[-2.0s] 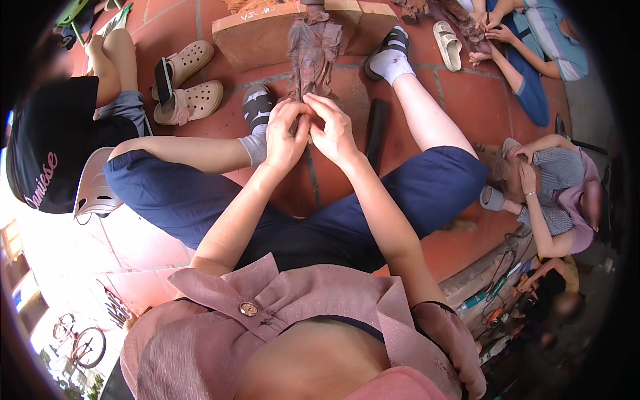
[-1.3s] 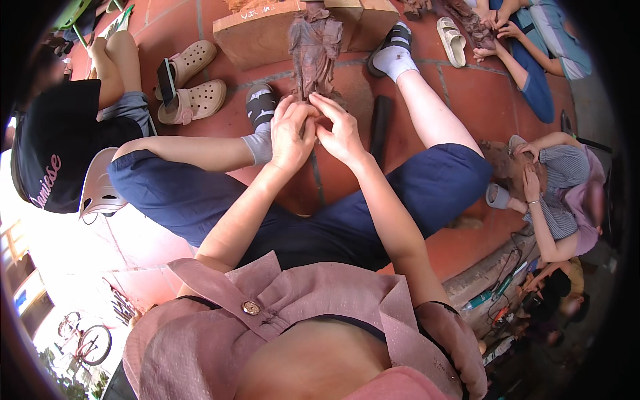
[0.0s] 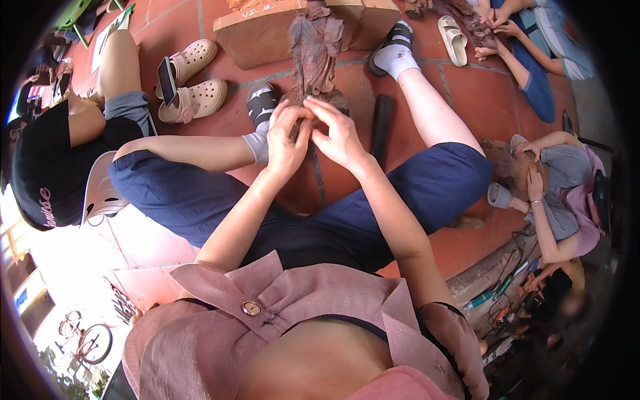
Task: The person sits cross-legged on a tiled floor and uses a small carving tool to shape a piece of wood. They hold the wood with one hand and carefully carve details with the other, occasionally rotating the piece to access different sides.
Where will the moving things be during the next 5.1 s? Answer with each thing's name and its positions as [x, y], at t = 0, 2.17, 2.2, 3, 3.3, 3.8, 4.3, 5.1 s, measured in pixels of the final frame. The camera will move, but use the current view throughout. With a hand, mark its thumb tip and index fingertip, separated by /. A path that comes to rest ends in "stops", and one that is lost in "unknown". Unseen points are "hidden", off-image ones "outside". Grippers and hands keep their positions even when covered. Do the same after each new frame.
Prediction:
small flat metal carving blade: [296, 128] [295, 116] [293, 120] [282, 114] [288, 101] [281, 119] [331, 116] hidden
left hand: [307, 121]/[309, 116] [312, 105]/[315, 105] [310, 109]/[313, 109] [296, 105]/[299, 103] [308, 88]/[310, 85] [299, 111]/[301, 108] [348, 139]/[336, 118] [353, 130]/[336, 104]
right hand: [315, 130]/[308, 101] [314, 113]/[313, 91] [312, 118]/[311, 95] [305, 123]/[303, 96] [309, 110]/[316, 80] [309, 130]/[307, 103] [331, 113]/[329, 102] [327, 100]/[326, 97]

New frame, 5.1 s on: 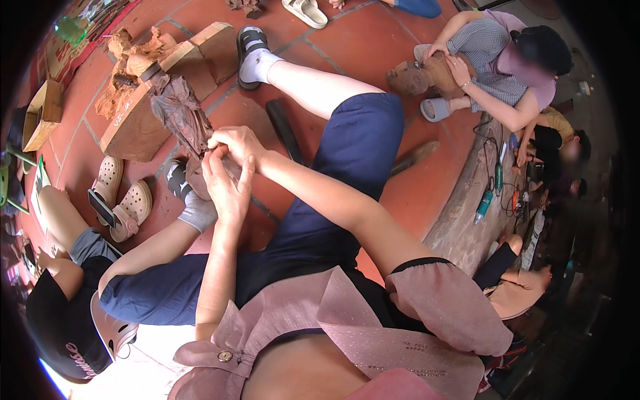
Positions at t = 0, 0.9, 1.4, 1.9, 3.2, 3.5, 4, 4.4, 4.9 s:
dark carved wooden statue: [187, 122] [189, 126] [199, 122] [200, 123] [188, 121] [188, 119] [187, 120] [202, 124] [202, 123]
small flat metal carving blade: hidden [240, 141] [227, 126] [229, 142] [214, 141] [214, 148] [209, 140] [242, 128] [240, 106]
left hand: [248, 158]/[222, 147] [211, 170]/[181, 162] [216, 167]/[186, 160] stops
right hand: [217, 147]/[215, 145] [220, 148]/[225, 142] [212, 132]/[216, 127] [215, 145]/[217, 141] [204, 140]/[207, 138] [208, 147]/[207, 144] [206, 138]/[207, 136] [227, 131]/[228, 126] [221, 115]/[219, 108]

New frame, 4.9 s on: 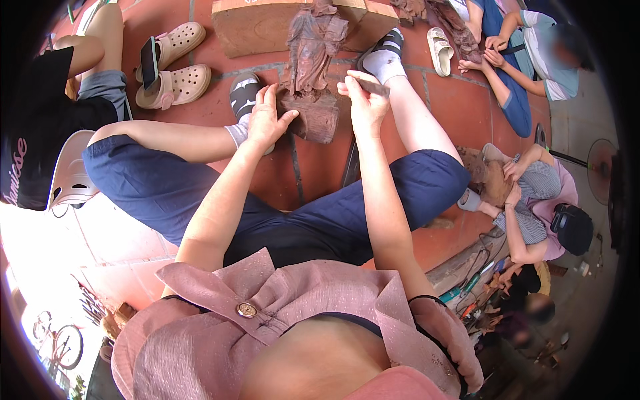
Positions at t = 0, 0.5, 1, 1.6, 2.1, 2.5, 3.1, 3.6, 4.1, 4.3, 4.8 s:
small flat metal carving blade: [368, 86] [346, 93] [364, 99] [367, 60] [341, 63] [340, 61] [339, 57] [338, 59] [357, 51] [330, 70] [334, 65]
right hand: [348, 78]/[349, 72] [334, 84]/[338, 81] [343, 93]/[348, 88] [350, 66]/[349, 59] [329, 70]/[326, 64] [330, 68]/[326, 62] [329, 67]/[324, 62] [328, 69]/[324, 64] [345, 58]/[343, 52] [325, 76]/[321, 70] [326, 70]/[320, 63]

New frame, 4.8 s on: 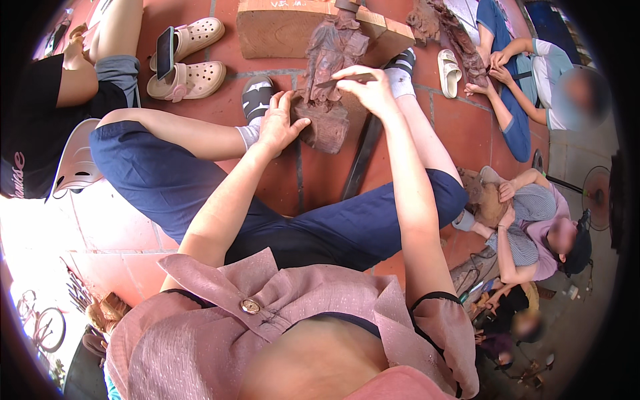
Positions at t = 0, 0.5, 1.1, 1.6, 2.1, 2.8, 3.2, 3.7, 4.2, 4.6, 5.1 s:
dark carved wooden statue: [328, 77] [330, 76] [329, 77] [328, 75] [328, 75] [322, 70] [315, 65] [301, 57] [317, 60] [336, 59] [336, 59]
small flat metal carving blade: [350, 79] [358, 76] [353, 70] [345, 77] [381, 55] [435, 92] [536, 181] [511, 142] [468, 124] [427, 111] [310, 94]
left hand: [306, 121]/[289, 91] [307, 121]/[290, 91] [308, 121]/[291, 92] [306, 121]/[291, 92] [305, 121]/[290, 91] [302, 115]/[286, 85] [298, 72]/[287, 51] [316, 67]/[309, 32] [332, 76]/[321, 40] [365, 123]/[364, 126] [302, 86]/[311, 90]
right hand: [342, 83]/[338, 76] [349, 80]/[346, 72] [344, 80]/[339, 73] [342, 82]/[338, 74] [375, 59]/[372, 50] [417, 93]/[417, 87] [518, 181]/[523, 171] [496, 143]/[500, 137] [463, 106]/[462, 102] [414, 97]/[414, 94] [313, 133]/[330, 97]

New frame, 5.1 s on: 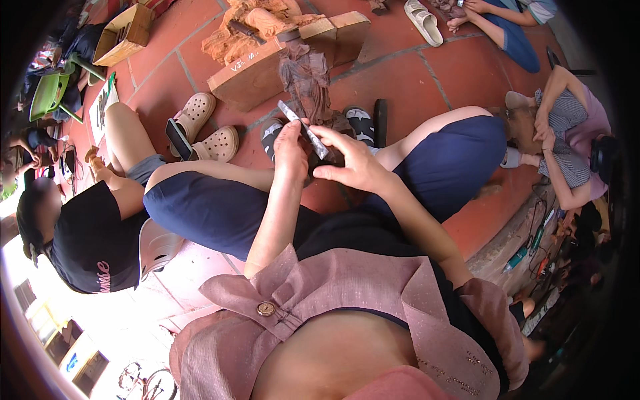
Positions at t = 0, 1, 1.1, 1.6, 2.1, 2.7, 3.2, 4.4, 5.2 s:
small flat metal carving blade: [303, 129] [316, 99] [320, 102] [322, 106] [322, 98] [320, 95] [328, 103] [316, 104] [316, 108]
left hand: [296, 122]/[304, 121] [324, 108]/[332, 111] [327, 112]/[336, 115] [328, 110]/[336, 116] [331, 104]/[338, 110] [329, 98]/[338, 103] [337, 110]/[344, 113] [319, 108]/[327, 115] [318, 114]/[326, 123]
right hand: [319, 162]/[317, 127] [316, 91]/[319, 103] [321, 100]/[322, 111] [322, 98]/[323, 110] [321, 90]/[320, 102] [318, 85]/[321, 98] [325, 94]/[328, 106] [315, 93]/[315, 103] [312, 97]/[318, 110]

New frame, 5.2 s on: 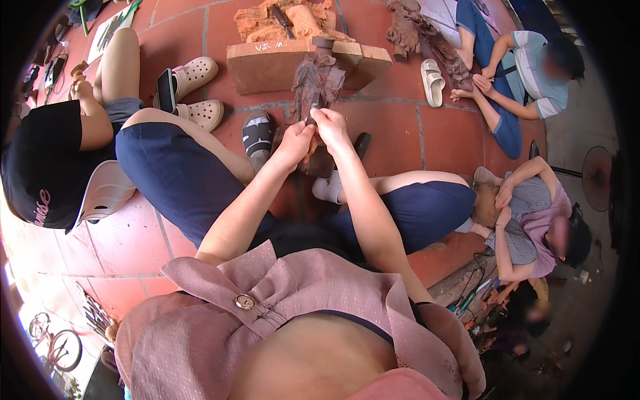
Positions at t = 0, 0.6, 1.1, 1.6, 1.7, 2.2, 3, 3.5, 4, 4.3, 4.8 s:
small flat metal carving blade: [312, 116] [315, 89] [314, 97] [316, 87] [313, 95] [311, 91] [310, 92] [309, 91] [307, 86] [300, 100] [299, 89]
left hand: [313, 122]/[317, 133] [316, 97]/[319, 107] [316, 100]/[318, 113] [316, 96]/[319, 109] [313, 100]/[315, 112] [312, 97]/[315, 109] [311, 96]/[313, 108] [310, 95]/[312, 106] [309, 96]/[311, 107] [303, 106]/[307, 118] [303, 93]/[306, 106]
right hand: [312, 105]/[312, 118] [317, 84]/[317, 95] [318, 87]/[317, 100] [319, 81]/[317, 95] [316, 85]/[314, 98] [315, 82]/[315, 95] [314, 80]/[314, 93] [311, 79]/[314, 92] [311, 77]/[311, 91] [304, 91]/[300, 99] [305, 80]/[304, 86]

